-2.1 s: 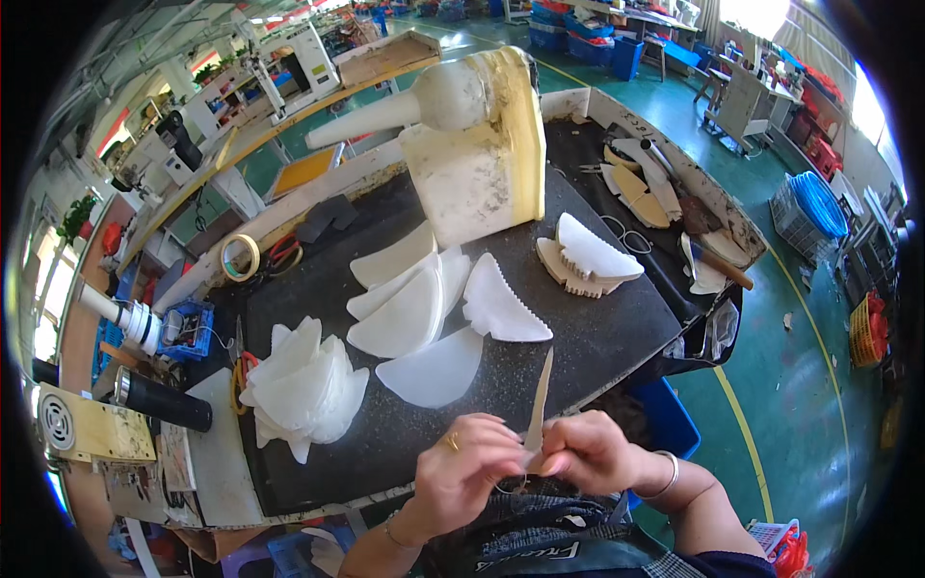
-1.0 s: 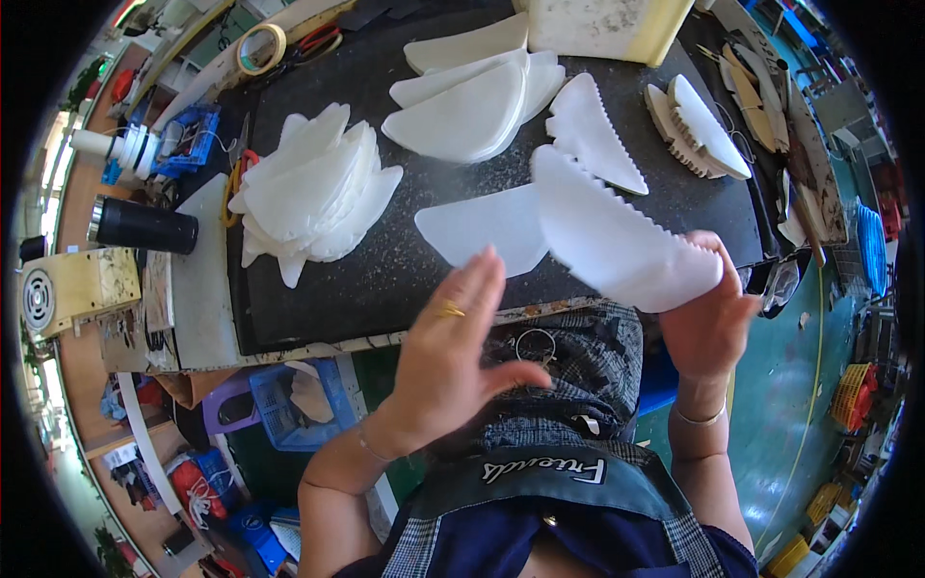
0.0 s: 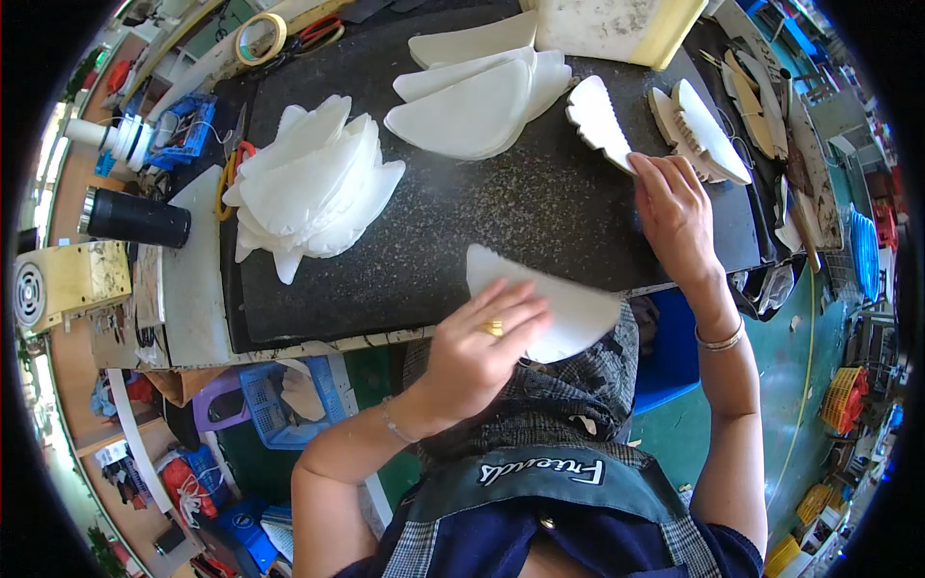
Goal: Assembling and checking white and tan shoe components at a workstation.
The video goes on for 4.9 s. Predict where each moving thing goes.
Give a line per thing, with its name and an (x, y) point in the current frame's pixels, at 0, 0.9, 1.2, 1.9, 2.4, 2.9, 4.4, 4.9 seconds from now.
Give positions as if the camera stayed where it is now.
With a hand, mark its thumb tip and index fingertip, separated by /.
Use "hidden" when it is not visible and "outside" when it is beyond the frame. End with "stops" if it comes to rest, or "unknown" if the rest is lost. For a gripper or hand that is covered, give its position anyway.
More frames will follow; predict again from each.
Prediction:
white serrated shoe piece: (552, 306) (310, 175) (310, 175) (310, 175) (310, 175) (310, 175) (310, 175) hidden
white serrated shoe piece: hidden (775, 109) (629, 130) (613, 233) (625, 268) (491, 224) (466, 240) (294, 165)
smooth white half-moon piece: (465, 113) (465, 113) (465, 113) (465, 113) (465, 113) (465, 113) (466, 244) hidden
stack of serrated white and tan pieces: (600, 123) (619, 123) (614, 125) (602, 131) (602, 131) (602, 131) (595, 135) (621, 121)
tan backing paper: hidden (771, 109) (671, 224) (645, 236) (653, 271) (674, 372) hidden hidden
left hand: (527, 331)/(544, 289) (622, 123)/(612, 143) (670, 198)/(653, 200) (603, 329)/(597, 288) (592, 311)/(582, 314) (415, 217)/(443, 206) (419, 276)/(435, 244) (463, 145)/(478, 131)
right hand: (641, 182)/(636, 159) (802, 178)/(788, 165) (679, 240)/(686, 210) (654, 321)/(638, 323) (638, 339)/(621, 344) (679, 363)/(676, 320) (624, 128)/(647, 83) (672, 165)/(668, 151)

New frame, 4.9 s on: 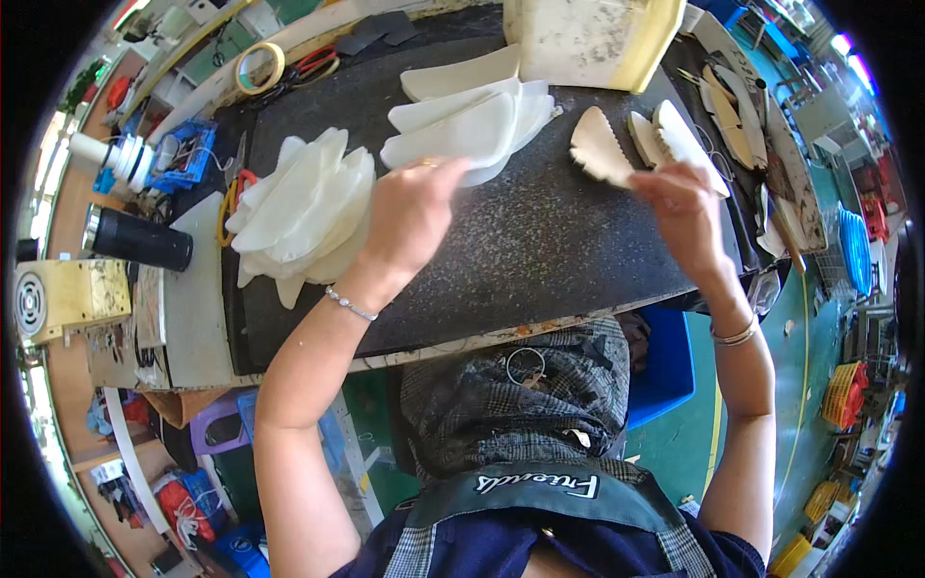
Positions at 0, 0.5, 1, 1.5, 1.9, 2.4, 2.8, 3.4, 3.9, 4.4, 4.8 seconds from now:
white serrated shoe piece: hidden (597, 139) (707, 89) (663, 145) (807, 146) (598, 173) (659, 323) (641, 302) (630, 289) (584, 250) (620, 301)
smooth white half-moon piece: (460, 137) (516, 256) stops
stack of serrated white and tan pieces: (600, 147) (598, 155) (599, 170) (596, 150) stops
tan backing paper: hidden hidden (705, 89) (659, 162) (794, 146) (643, 182) (669, 324) (662, 302) (649, 290) (670, 270) (678, 372)
left hand: (453, 176)/(466, 163) (542, 294)/(550, 242) (594, 223)/(600, 202) (684, 217)/(671, 220) (593, 166)/(581, 144) (631, 214)/(559, 145) (641, 408)/(658, 344) (625, 335)/(639, 315) (639, 364)/(645, 304) (529, 223)/(568, 221) (605, 374)/(606, 377)
right hand: (651, 185)/(646, 173) (627, 198)/(644, 194) (750, 128)/(738, 122) (650, 226)/(665, 225) (805, 227)/(799, 224) (672, 284)/(656, 289) (642, 360)/(657, 361) (642, 345)/(616, 330) (618, 343)/(623, 325) (723, 291)/(713, 292) (696, 353)/(628, 338)

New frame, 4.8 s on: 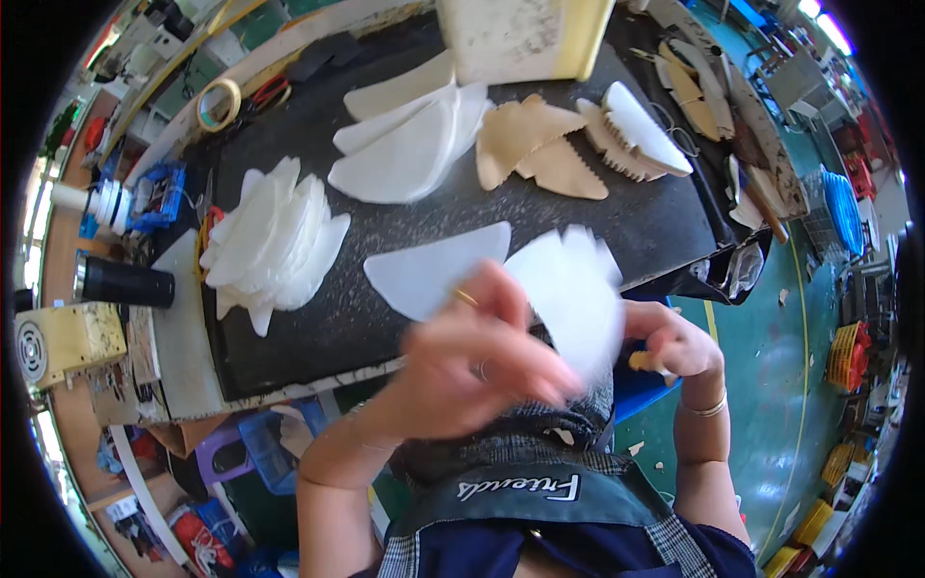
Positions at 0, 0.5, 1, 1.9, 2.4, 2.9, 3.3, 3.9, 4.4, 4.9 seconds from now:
white serrated shoe piece: (571, 296) (449, 268) (459, 273) (256, 228) (256, 228) (256, 228) (256, 228) (256, 228) (256, 228) hidden
white serrated shoe piece: hidden hidden hidden (617, 274) (563, 298) (432, 273) (512, 236) (434, 275) (388, 297) (273, 248)
smooth white half-moon piece: (393, 159) (393, 159) (393, 159) (393, 159) (393, 159) (393, 159) (393, 159) (393, 159) (379, 302) hidden
stack of serrated white and tan pieces: (535, 144) (535, 144) (535, 144) (535, 144) (535, 144) (535, 144) (535, 144) (535, 144) (535, 144) (546, 129)
tan backing paper: hidden hidden hidden (614, 275) (559, 299) (606, 344) hidden hidden hidden hidden
left hand: (549, 375)/(550, 378) (393, 266)/(381, 258) (473, 338)/(481, 277) (557, 371)/(570, 331) (532, 358)/(531, 351) (348, 291)/(356, 293) (483, 405)/(446, 306) (387, 280)/(343, 223) (347, 337)/(360, 310) (400, 183)/(402, 173)
right hand: (660, 342)/(593, 331) (465, 271)/(475, 253) (575, 186)/(574, 158) (581, 344)/(594, 347) (554, 380)/(569, 372) (594, 397)/(588, 317) (613, 264)/(596, 219) (466, 273)/(465, 233) (608, 381)/(603, 349) (588, 184)/(582, 162)

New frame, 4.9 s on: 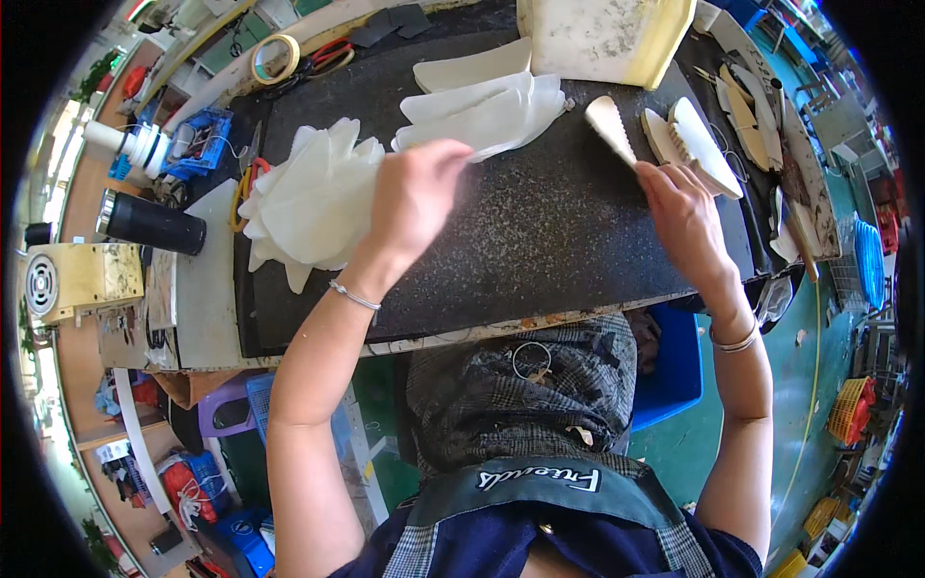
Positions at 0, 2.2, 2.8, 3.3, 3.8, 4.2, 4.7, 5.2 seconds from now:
white serrated shoe piece: hidden (642, 159) (662, 265) (640, 341) (528, 242) (528, 245) (330, 212) (330, 212)
white serrated shoe piece: hidden hidden hidden hidden hidden hidden (628, 78) (618, 209)
smooth white half-moon piece: (462, 130) (569, 244) (569, 244) (569, 244) (546, 249) (533, 252) hidden hidden
smooth white half-moon piece: hidden (464, 133) (464, 133) (464, 133) (464, 133) (464, 133) (503, 242) (496, 228)
stack of serrated white and tan pieces: (611, 130) (586, 146) stops
tan backing paper: hidden (601, 178) (659, 296) (666, 383) hidden hidden hidden hidden
tan backing paper: hidden hidden hidden hidden hidden hidden (628, 78) (618, 209)
left hand: (463, 159)/(466, 149) (595, 193)/(547, 128) (572, 263)/(578, 263) (571, 407)/(598, 399) (495, 224)/(485, 213) (503, 252)/(515, 226) (508, 308)/(525, 312) (598, 291)/(584, 227)
right hand: (644, 189)/(641, 167) (660, 272)/(646, 284) (685, 305)/(676, 315) (701, 341)/(627, 320) (565, 253)/(586, 254) (604, 241)/(630, 221) (659, 135)/(654, 139) (641, 299)/(642, 309)

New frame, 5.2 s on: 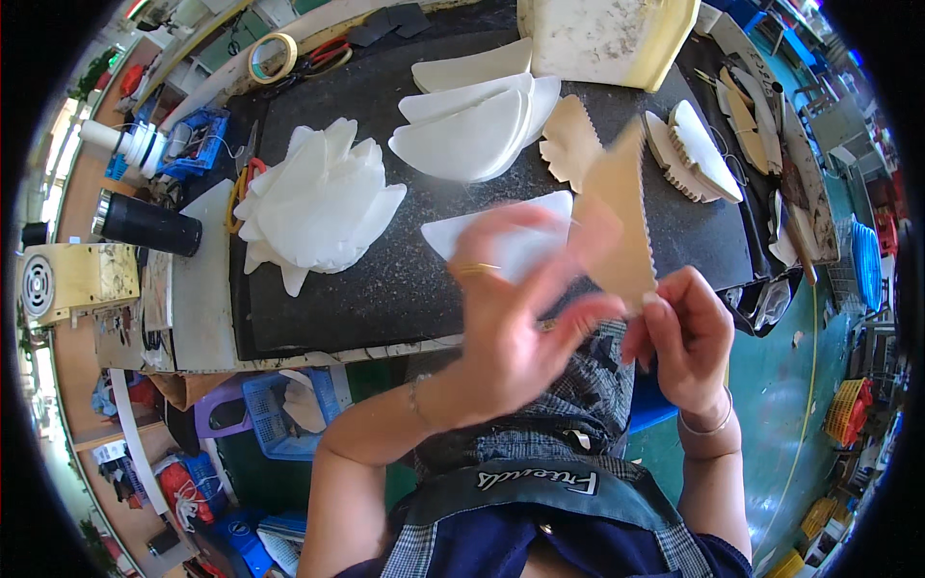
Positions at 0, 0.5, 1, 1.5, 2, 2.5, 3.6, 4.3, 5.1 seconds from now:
white serrated shoe piece: (619, 217) (614, 324) (493, 242) (571, 246) (494, 235) (560, 213) (509, 242) (329, 220) (329, 220)
smooth white half-moon piece: (462, 140) (462, 140) (462, 140) (462, 140) (462, 140) (462, 140) (462, 140) (463, 139) (442, 266)
stack of serrated white and tan pieces: (571, 142) (571, 142) (571, 142) (571, 142) (571, 142) (571, 142) (571, 142) (603, 133) (606, 163)
tan backing paper: (619, 217) (623, 330) (668, 392) hidden hidden hidden hidden hidden hidden
left hand: (598, 300)/(585, 237) (585, 322)/(592, 310) (421, 220)/(455, 230) (472, 219)/(508, 226) (415, 211)/(439, 221) (573, 423)/(551, 308) (447, 247)/(440, 190) (447, 184)/(461, 158) (547, 315)/(538, 257)
right hand: (641, 308)/(641, 317) (634, 350)/(641, 351) (648, 364)/(653, 330) (574, 325)/(573, 305) (612, 391)/(610, 377) (646, 368)/(606, 235) (570, 229)/(594, 178) (640, 186)/(635, 175) (621, 197)/(646, 195)

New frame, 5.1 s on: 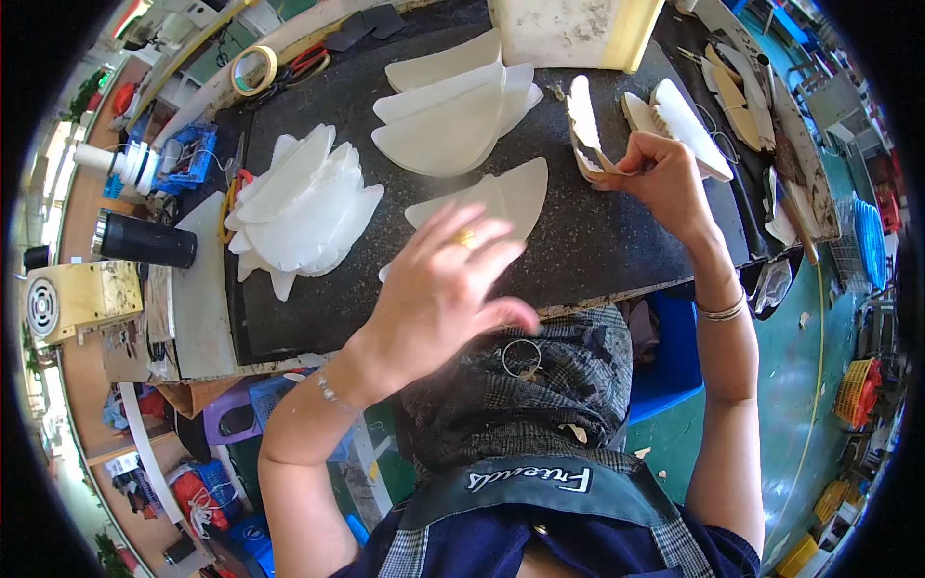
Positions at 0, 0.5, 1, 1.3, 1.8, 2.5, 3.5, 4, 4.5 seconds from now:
white serrated shoe piece: (582, 118) (715, 85) (624, 245) (636, 303) (606, 275) (560, 237) (443, 259) (461, 246) (459, 285)
smooth white half-moon piece: (412, 263) (430, 266) (430, 266) (430, 266) (430, 266) (430, 266) (430, 266) (443, 257) (447, 291)
stack of serrated white and tan pieces: (585, 147) (544, 139) (527, 143) stops
tan backing paper: hidden (715, 85) (625, 245) (636, 302) (609, 275) (666, 343) (538, 196) (426, 151) (634, 403)
left hand: (528, 306)/(515, 248) (603, 243)/(587, 194) (582, 255)/(568, 192) (615, 365)/(617, 323) (583, 321)/(600, 290) (429, 205)/(469, 197) (402, 271)/(390, 256) (484, 302)/(478, 243) (472, 343)/(485, 297)
right hand: (603, 182)/(629, 178) (723, 176)/(711, 179) (651, 269)/(640, 286) (627, 327)/(636, 336) (608, 313)/(595, 304) (683, 306)/(670, 320) (467, 247)/(491, 232) (527, 170)/(558, 112) (639, 260)/(626, 210)

